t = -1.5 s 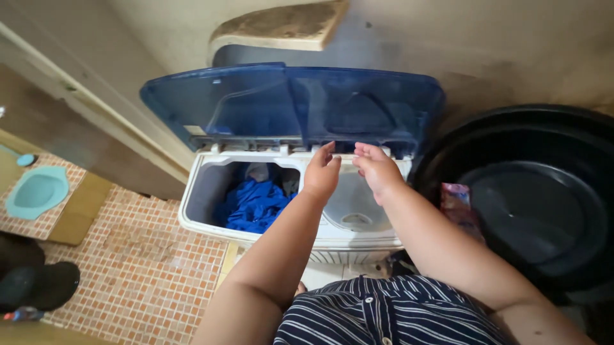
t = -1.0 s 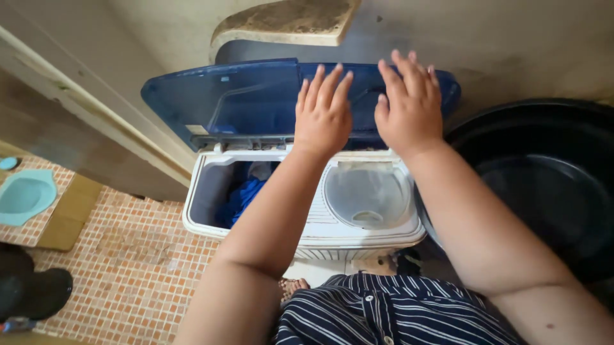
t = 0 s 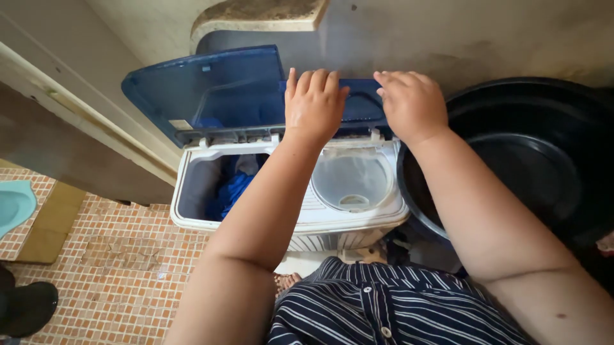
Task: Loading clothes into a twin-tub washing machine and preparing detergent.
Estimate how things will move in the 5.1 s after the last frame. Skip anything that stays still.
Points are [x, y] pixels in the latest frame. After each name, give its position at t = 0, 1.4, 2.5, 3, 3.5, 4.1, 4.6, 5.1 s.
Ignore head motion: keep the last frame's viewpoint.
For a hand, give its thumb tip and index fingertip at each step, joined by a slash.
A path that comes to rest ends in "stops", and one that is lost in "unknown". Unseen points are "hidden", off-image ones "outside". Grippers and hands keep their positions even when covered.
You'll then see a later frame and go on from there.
small blue spin tub lid: [359, 107] [333, 108] [340, 122] [351, 153] [353, 168] [353, 172] stops
large black plastic basin: [513, 172] [516, 169] [549, 152] [538, 157] [529, 160] [540, 166] stops
left hand: [346, 92]/[336, 74] [415, 103]/[413, 81] [418, 126]/[422, 105] [412, 180]/[419, 163] [408, 211]/[406, 169] [408, 219]/[406, 174] [385, 228]/[380, 184] [383, 230]/[375, 186]
right hand: [381, 91]/[377, 75] [588, 161]/outside outside unknown

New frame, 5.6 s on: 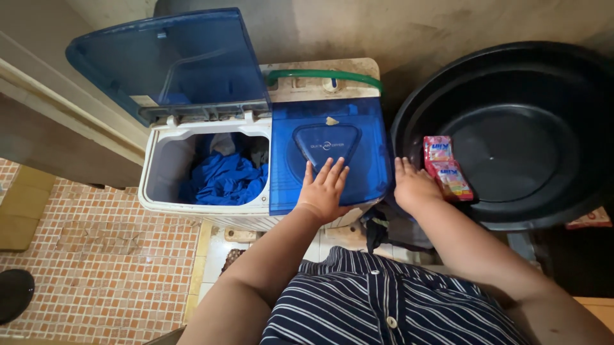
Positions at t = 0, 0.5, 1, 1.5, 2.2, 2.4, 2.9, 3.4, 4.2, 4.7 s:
large blue wash tub lid: [173, 63] [173, 63] [173, 63] [173, 63] [173, 63] [173, 63] [173, 63] [163, 56] [158, 137] [190, 162]
large black plastic basin: [505, 139] [508, 142] [482, 142] stops
left hand: [352, 209]/[345, 166] [353, 211]/[342, 166] [354, 208]/[342, 162] [347, 192]/[341, 160] [295, 169]/[296, 140] [242, 145]/[237, 113] [164, 62]/[137, 15] [171, 50]/[141, 7] [162, 150]/[155, 134] [201, 208]/[196, 180]
right hand: [404, 180]/[399, 157] [400, 193]/[400, 168] [360, 203]/[359, 169] [354, 191]/[357, 167] [305, 155]/[308, 130] [254, 141]/[255, 112] [175, 52]/[160, 10] [179, 37]/[166, 1] [174, 153]/[171, 138] [212, 211]/[210, 185]

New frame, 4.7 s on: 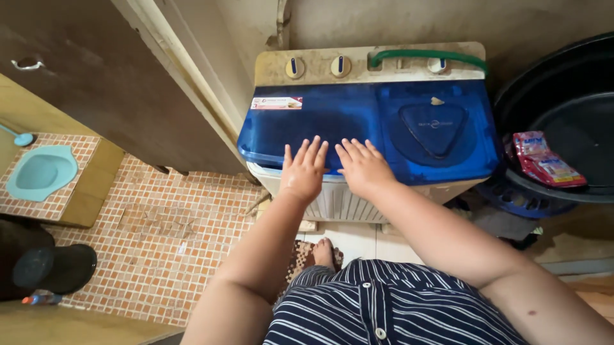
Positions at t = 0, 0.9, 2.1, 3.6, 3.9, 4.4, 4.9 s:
left hand: [325, 168]/[325, 141] [329, 188]/[325, 157] [306, 107]/[295, 84] [298, 68]/[293, 64] [298, 68]/[293, 62] [293, 72]/[293, 61] [289, 71]/[296, 62]
right hand: [339, 171]/[339, 146] [341, 186]/[339, 160] [324, 107]/[334, 80] [327, 92]/[340, 62] stops

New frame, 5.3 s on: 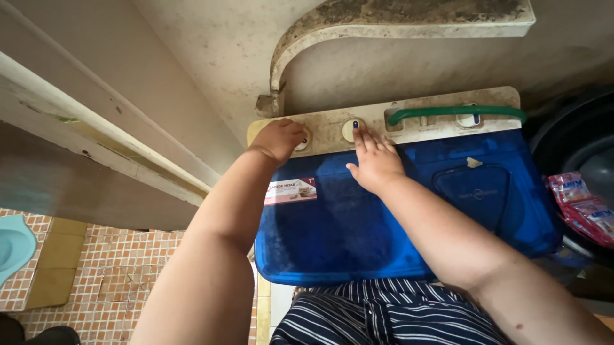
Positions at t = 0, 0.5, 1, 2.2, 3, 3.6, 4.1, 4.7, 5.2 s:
left hand: [291, 142]/[304, 136] [297, 146]/[289, 127] [308, 138]/[288, 142] [302, 137]/[291, 132] [296, 142]/[298, 129] [293, 146]/[306, 138] [296, 149]/[305, 138] [319, 174]/[295, 147] [319, 179]/[294, 150]
right hand: [349, 166]/[358, 127] [348, 168]/[358, 129] [349, 169]/[357, 129] [351, 170]/[356, 131] [350, 169]/[356, 131] [351, 169]/[356, 130] [349, 171]/[355, 131] [341, 179]/[353, 139] [345, 182]/[355, 146]

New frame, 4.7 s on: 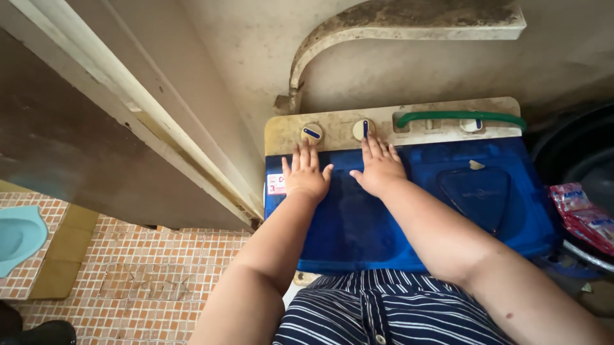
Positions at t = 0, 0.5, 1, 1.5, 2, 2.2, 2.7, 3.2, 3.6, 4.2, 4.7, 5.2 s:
large blue wash tub lid: [341, 209] [341, 209] [341, 209] [341, 209] [341, 209] [341, 209] [341, 209] [343, 210] [356, 194] [357, 128] [353, 107] [346, 113]
left hand: [332, 167]/[311, 141] [332, 171]/[311, 144] [343, 195]/[322, 165] [380, 242]/[357, 209] [400, 282]/[366, 239] [393, 291]/[367, 239] [384, 283]/[362, 235] [386, 271]/[369, 225] [402, 213]/[385, 172] [381, 116]/[372, 68] [363, 99]/[370, 45] [356, 169]/[359, 128]
right hand: [352, 173]/[366, 137] [356, 176]/[367, 143] [382, 195]/[391, 164] [404, 245]/[409, 209] [409, 289]/[411, 241] [413, 291]/[411, 240] [405, 283]/[408, 237] [416, 271]/[416, 236] [430, 219]/[431, 199] [399, 130]/[414, 73] [394, 104]/[410, 46] [398, 167]/[407, 123]

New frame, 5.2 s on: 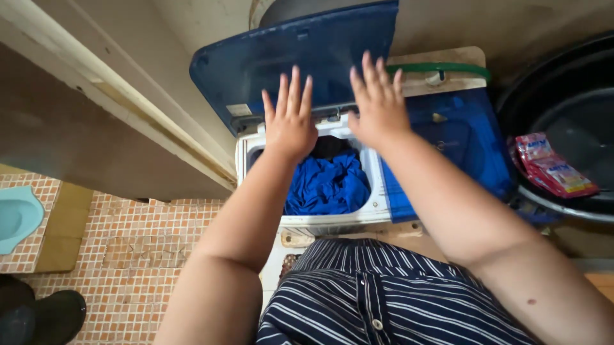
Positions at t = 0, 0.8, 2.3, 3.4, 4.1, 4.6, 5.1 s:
bright blue garment: [324, 185] [324, 185] [324, 185] [316, 172] [321, 176] [317, 179] [318, 190]
left hand: [309, 121]/[307, 79] [309, 189]/[292, 164] [308, 191]/[297, 169] [310, 196]/[302, 168] [316, 199]/[299, 161] [317, 201]/[310, 180] [307, 188]/[302, 169]
right hand: [349, 117]/[353, 71] [350, 190]/[358, 157] [354, 186]/[356, 166] [304, 184]/[316, 149] [326, 184]/[322, 169] [324, 207]/[323, 181] [314, 168]/[315, 166]

